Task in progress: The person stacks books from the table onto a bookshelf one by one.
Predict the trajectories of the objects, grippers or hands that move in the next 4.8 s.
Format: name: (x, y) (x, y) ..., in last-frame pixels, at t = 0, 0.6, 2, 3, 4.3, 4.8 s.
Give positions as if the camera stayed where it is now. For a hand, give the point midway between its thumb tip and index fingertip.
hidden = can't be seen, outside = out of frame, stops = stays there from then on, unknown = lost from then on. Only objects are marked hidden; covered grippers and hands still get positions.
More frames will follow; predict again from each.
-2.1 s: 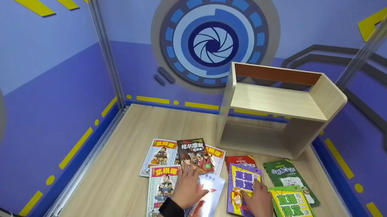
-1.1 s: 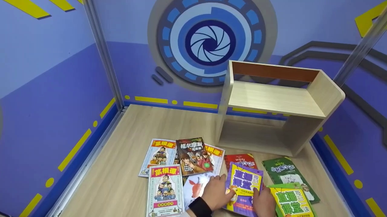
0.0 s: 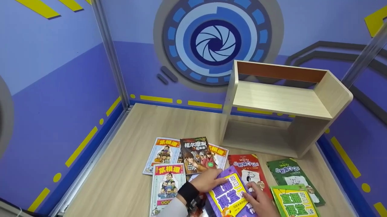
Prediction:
purple book with yellow title panel: (230, 194) (240, 176) (260, 141) (256, 132) stops
left hand: (229, 181) (220, 165) (248, 146) (250, 147) (193, 157) (196, 164)
right hand: (245, 191) (262, 179) (273, 152) (269, 148) (217, 161) (213, 165)

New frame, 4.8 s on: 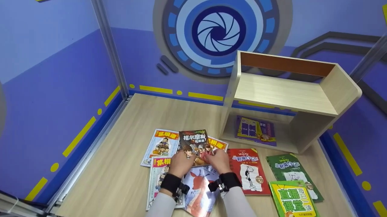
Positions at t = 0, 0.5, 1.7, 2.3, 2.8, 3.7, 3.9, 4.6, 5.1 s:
dark illustrated detective book: (196, 147) (199, 148) (217, 182) (219, 167) (224, 161) (244, 150) (256, 142) (285, 105) (288, 89)
left hand: (194, 157) (198, 154) (203, 164) (200, 158) (204, 158) (224, 150) (234, 142) (260, 109) (265, 92)
right hand: (211, 158) (214, 155) (238, 173) (242, 168) (247, 169) (268, 164) (280, 156) (313, 123) (317, 100)

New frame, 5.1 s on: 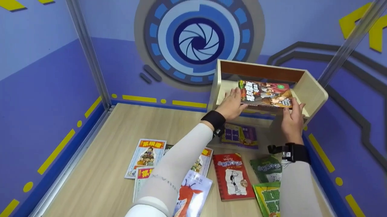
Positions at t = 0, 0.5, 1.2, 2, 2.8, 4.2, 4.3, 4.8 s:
dark illustrated detective book: (265, 94) (257, 96) stops
bright green and yellow book: (271, 202) (271, 202) (271, 202) (283, 205) (284, 212) (264, 206) (260, 203) (237, 172)
left hand: (244, 98) (242, 98) (230, 153) (245, 178) (265, 193) (253, 185) (248, 182) (217, 161)
right hand: (292, 103) (282, 111) (252, 159) (287, 211) outside (279, 201) (281, 196) (262, 184)

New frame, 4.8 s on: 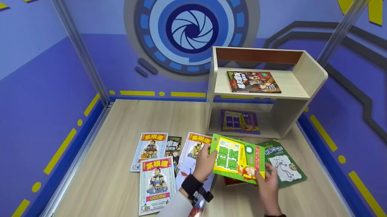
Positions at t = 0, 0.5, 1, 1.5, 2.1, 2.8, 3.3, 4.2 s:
bright green and yellow book: (238, 159) (240, 151) (241, 146) (242, 136) (241, 116) (240, 122) stops
pale blue book with red deer: (187, 178) (187, 178) (187, 178) (187, 178) (187, 178) (187, 178) (187, 178) (191, 194)
left hand: (218, 150) (220, 149) (223, 148) (225, 139) (231, 124) (228, 131) (220, 157) (186, 185)
right hand: (264, 168) (261, 161) (260, 157) (260, 145) (260, 124) (249, 130) (234, 150) (219, 183)

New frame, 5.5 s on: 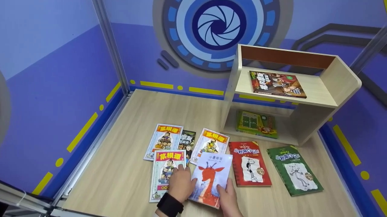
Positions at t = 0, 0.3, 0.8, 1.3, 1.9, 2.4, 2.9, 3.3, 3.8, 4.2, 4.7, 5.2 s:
pale blue book with red deer: (210, 179) (223, 177) (232, 187) (232, 179) (232, 166) (238, 159) (242, 154) (250, 152) (259, 139) (259, 125) (257, 122) (256, 122)
left hand: (194, 176) (200, 169) (217, 166) (214, 162) (211, 160) (215, 155) (222, 156) (230, 153) (242, 142) (246, 129) (246, 123) (251, 130)
right hand: (223, 181) (237, 177) (244, 178) (261, 165) (257, 168) (265, 168) (264, 166) (272, 163) (279, 151) (278, 137) (280, 130) (276, 139)

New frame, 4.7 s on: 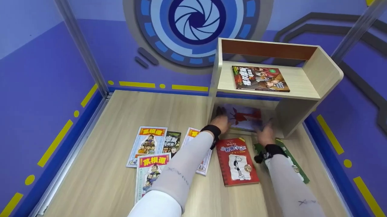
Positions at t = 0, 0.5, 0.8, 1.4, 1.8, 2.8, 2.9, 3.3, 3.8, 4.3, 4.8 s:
red diary book with cartoon boy: (237, 161) (237, 161) (237, 161) (236, 161) (236, 161) (227, 190) (227, 189) (222, 178) (219, 164) (224, 155) (239, 136)
left hand: (232, 119) (237, 127) (230, 144) (223, 180) (221, 179) (208, 167) (209, 169) (203, 161) (200, 157) (200, 152) (214, 138)
right hand: (266, 125) (263, 134) (262, 148) (252, 171) (247, 174) (244, 185) (243, 185) (248, 169) (246, 164) (254, 165) (268, 150)

